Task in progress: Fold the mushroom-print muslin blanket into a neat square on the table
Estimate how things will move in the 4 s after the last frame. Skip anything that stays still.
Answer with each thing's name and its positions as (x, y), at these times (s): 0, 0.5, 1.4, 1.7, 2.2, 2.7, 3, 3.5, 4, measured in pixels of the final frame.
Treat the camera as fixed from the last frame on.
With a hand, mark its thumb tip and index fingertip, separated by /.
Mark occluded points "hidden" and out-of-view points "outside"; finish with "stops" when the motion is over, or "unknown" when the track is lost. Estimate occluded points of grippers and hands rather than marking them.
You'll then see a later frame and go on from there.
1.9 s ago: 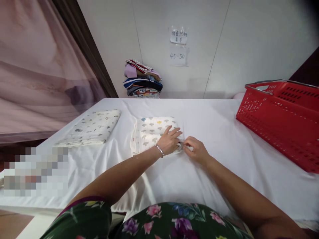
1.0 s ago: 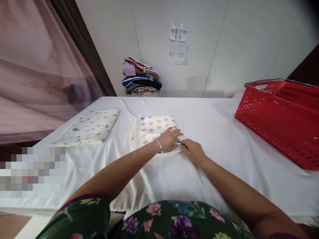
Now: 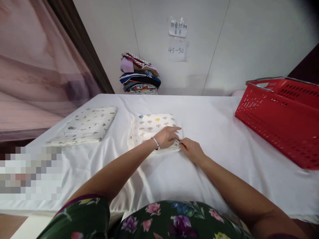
left hand: (173, 140)/(178, 141) (175, 144)/(178, 142) (179, 142)/(179, 144) (178, 142)/(178, 144) (178, 143)/(177, 144) (178, 143)/(177, 144) (179, 142)/(177, 145) (179, 143)/(177, 145) (171, 145)/(172, 142)

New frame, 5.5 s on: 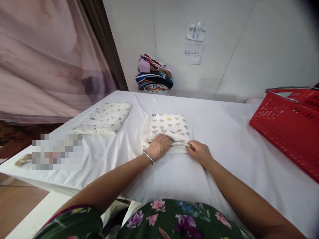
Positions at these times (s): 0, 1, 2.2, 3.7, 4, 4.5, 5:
left hand: (172, 145)/(172, 144) (176, 146)/(176, 143) (174, 146)/(177, 146) (182, 144)/(180, 146) (187, 146)/(188, 143) (187, 144)/(187, 145) (187, 145)/(186, 146)

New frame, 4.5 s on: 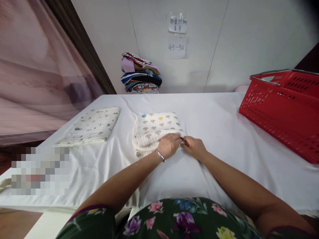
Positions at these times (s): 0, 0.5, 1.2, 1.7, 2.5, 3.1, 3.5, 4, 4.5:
left hand: (180, 142)/(181, 142) (180, 142)/(180, 143) (151, 150)/(153, 145) (151, 150)/(154, 145) (151, 145)/(157, 144) (159, 145)/(161, 144) (155, 146)/(158, 147) (153, 149)/(155, 149) (152, 149)/(152, 150)

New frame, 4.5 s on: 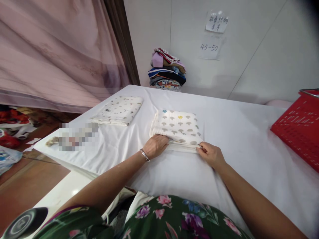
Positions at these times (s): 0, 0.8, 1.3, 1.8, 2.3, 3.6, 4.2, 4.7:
left hand: (168, 144)/(167, 144) (166, 144)/(172, 142) (170, 142)/(176, 139) (157, 143)/(161, 140) (158, 141)/(155, 136) (154, 136)/(150, 138) stops
right hand: (199, 149)/(201, 150) (200, 149)/(201, 151) (200, 148)/(198, 148) (201, 149)/(200, 150) (200, 149)/(200, 150) (208, 147)/(205, 142) (204, 149)/(201, 144) (204, 147)/(200, 140)

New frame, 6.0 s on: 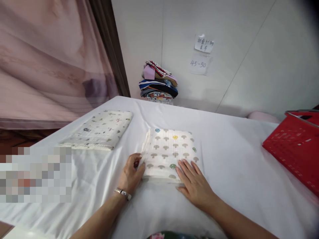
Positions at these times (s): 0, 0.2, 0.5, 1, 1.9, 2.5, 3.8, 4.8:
mushroom-print muslin blanket: (170, 153) (170, 154) (173, 158) (187, 166) (186, 165) (198, 175) (197, 177) (193, 167)
left hand: (143, 163)/(141, 159) (143, 163)/(141, 154) (151, 173)/(148, 159) (164, 159)/(164, 155) unknown
right hand: (181, 186)/(176, 169) (179, 185)/(176, 166) (197, 175)/(187, 168) (202, 172)/(198, 159) (214, 182)/(217, 165) (194, 159)/(193, 145) unknown

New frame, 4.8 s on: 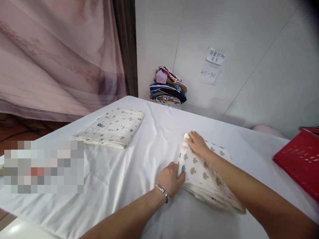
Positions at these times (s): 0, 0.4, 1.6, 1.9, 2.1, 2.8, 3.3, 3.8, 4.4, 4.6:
mushroom-print muslin blanket: (207, 174) (206, 170) (209, 166) (209, 166) (209, 162) (208, 163) (205, 164) (202, 163) (204, 150) (204, 154)
left hand: (181, 172)/(178, 175) (181, 170)/(178, 175) (231, 204)/(236, 191) (232, 193)/(232, 183) (240, 185)/(230, 179) (223, 173)/(225, 167) (243, 203)/(234, 191) (229, 206)/(245, 190) (194, 160)/(201, 154) (193, 166)/(202, 161)
right hand: (187, 139)/(186, 134) (183, 145)/(183, 139) (239, 195)/(243, 202) (241, 193)/(242, 204) (238, 194)/(240, 207) (247, 194)/(234, 186) (239, 170)/(235, 166) (227, 148)/(224, 146) (227, 158)/(226, 157) (228, 161)/(227, 159)

